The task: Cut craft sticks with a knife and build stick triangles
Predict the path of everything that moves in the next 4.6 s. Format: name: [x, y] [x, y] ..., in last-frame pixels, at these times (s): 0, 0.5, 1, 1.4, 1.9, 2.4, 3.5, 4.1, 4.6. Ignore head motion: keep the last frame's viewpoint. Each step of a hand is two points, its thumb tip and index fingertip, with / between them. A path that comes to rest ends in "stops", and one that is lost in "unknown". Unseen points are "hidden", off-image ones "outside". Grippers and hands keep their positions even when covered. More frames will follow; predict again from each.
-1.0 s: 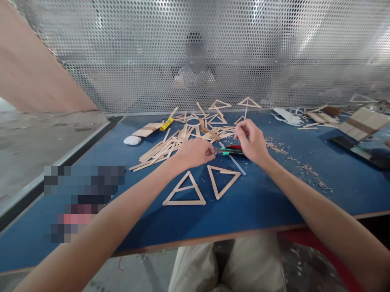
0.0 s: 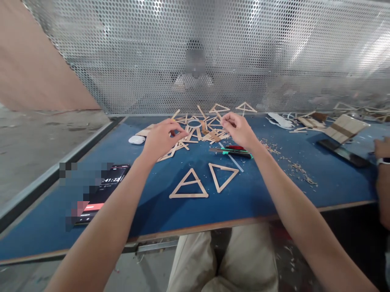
left hand: [188, 133]/[185, 135] [200, 143]/[202, 138] [185, 137]/[182, 139] [210, 159]/[206, 158] [198, 147]/[200, 148] [205, 156]/[203, 158] [202, 156]/[202, 158] [202, 158]/[202, 159] [199, 158]/[199, 159]
right hand: [223, 122]/[223, 125] [221, 129]/[218, 132] [224, 132]/[223, 133] [221, 134]/[219, 136] [217, 136]/[216, 139] [216, 137]/[215, 139] [213, 139]/[213, 142] stops

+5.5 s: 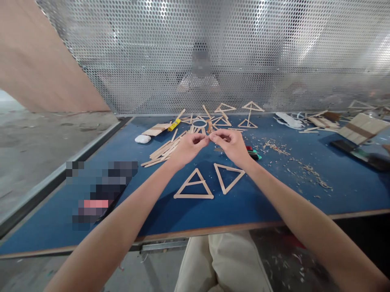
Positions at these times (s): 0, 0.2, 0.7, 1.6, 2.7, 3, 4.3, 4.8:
left hand: [210, 139]/[207, 148] [211, 140]/[209, 147] [210, 137]/[209, 137] [212, 139]/[210, 143] [215, 142]/[212, 145] [217, 147]/[216, 149] [211, 135]/[210, 136] [210, 135]/[210, 135]
right hand: [212, 136]/[210, 139] [212, 137]/[210, 141] [209, 140]/[209, 145] [214, 137]/[212, 139] [215, 134]/[214, 139] [225, 124]/[224, 131] [211, 139]/[208, 142] [209, 141]/[206, 144]

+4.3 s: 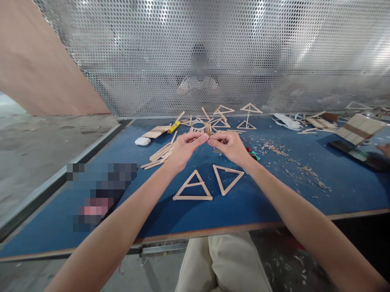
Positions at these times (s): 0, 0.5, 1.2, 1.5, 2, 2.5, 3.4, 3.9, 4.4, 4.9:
craft stick triangle with crossbar: [194, 188] [194, 188] [194, 188] [194, 188] [194, 188] [194, 188] [192, 186] [174, 167] [174, 163] [174, 163]
thin clear thread: hidden hidden hidden hidden hidden hidden hidden [206, 175] [218, 186] hidden
left hand: [209, 137]/[208, 138] [209, 137]/[208, 137] [204, 133]/[204, 134] [205, 133]/[204, 134] [206, 133]/[206, 133] [207, 133]/[207, 134] [192, 210]/[208, 204] [161, 172]/[176, 172] [213, 194]/[217, 185] [218, 287]/[225, 249]
right hand: [209, 141]/[206, 144] [207, 143]/[205, 146] [209, 137]/[206, 139] [210, 137]/[208, 139] [210, 136]/[209, 140] [214, 134]/[213, 138] [234, 177]/[237, 186] [228, 179]/[221, 181] [228, 189]/[224, 189] [227, 188]/[225, 189]

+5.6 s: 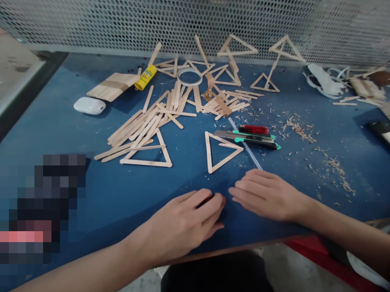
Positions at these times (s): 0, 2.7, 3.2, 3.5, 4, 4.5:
black and green utility knife: [251, 139] hidden [257, 223] [256, 226] [273, 140] [272, 147]
left hand: [221, 226]/[226, 205] [215, 281]/[225, 208] [217, 283]/[222, 212] [216, 284]/[221, 211] [223, 279]/[225, 201] [225, 277]/[224, 202]

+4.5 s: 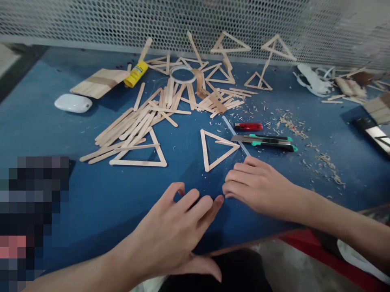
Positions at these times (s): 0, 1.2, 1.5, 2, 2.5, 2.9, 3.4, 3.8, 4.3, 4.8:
craft stick triangle with short inner stub: [216, 149] [216, 149] [216, 149] [216, 149] [216, 149] [216, 149] [216, 149] [217, 151] [213, 167] [213, 180]
thin clear thread: hidden hidden hidden hidden [216, 181] [216, 182] [227, 177] [223, 183] hidden hidden
left hand: [225, 277]/[222, 200] [202, 191]/[208, 183] [201, 184]/[206, 185] [198, 183]/[202, 186] [207, 187]/[208, 190] [204, 184]/[204, 186] [197, 176]/[198, 177] [199, 171]/[200, 170] [212, 180]/[214, 173] [211, 186]/[216, 177]
right hand: [228, 191]/[230, 191] [217, 180]/[216, 177] [218, 180]/[218, 178] [217, 179]/[218, 180] [226, 182]/[220, 173] [229, 179]/[231, 184] [262, 168]/[262, 173] [246, 173]/[244, 177] [234, 179]/[230, 182] [241, 179]/[237, 182]

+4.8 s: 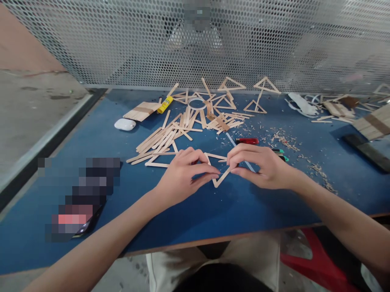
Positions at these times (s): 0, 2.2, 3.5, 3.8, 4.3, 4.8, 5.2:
left hand: [216, 176]/[219, 171] [191, 147]/[191, 148] [200, 151]/[203, 154] [199, 147]/[201, 150] [219, 165]/[220, 167] [220, 168]/[217, 164] [221, 170]/[219, 166]
right hand: [236, 171]/[233, 173] [245, 152]/[247, 157] [206, 190]/[203, 195] [230, 167]/[224, 169] [232, 169]/[228, 168] [231, 170]/[226, 170] [229, 170]/[225, 170]

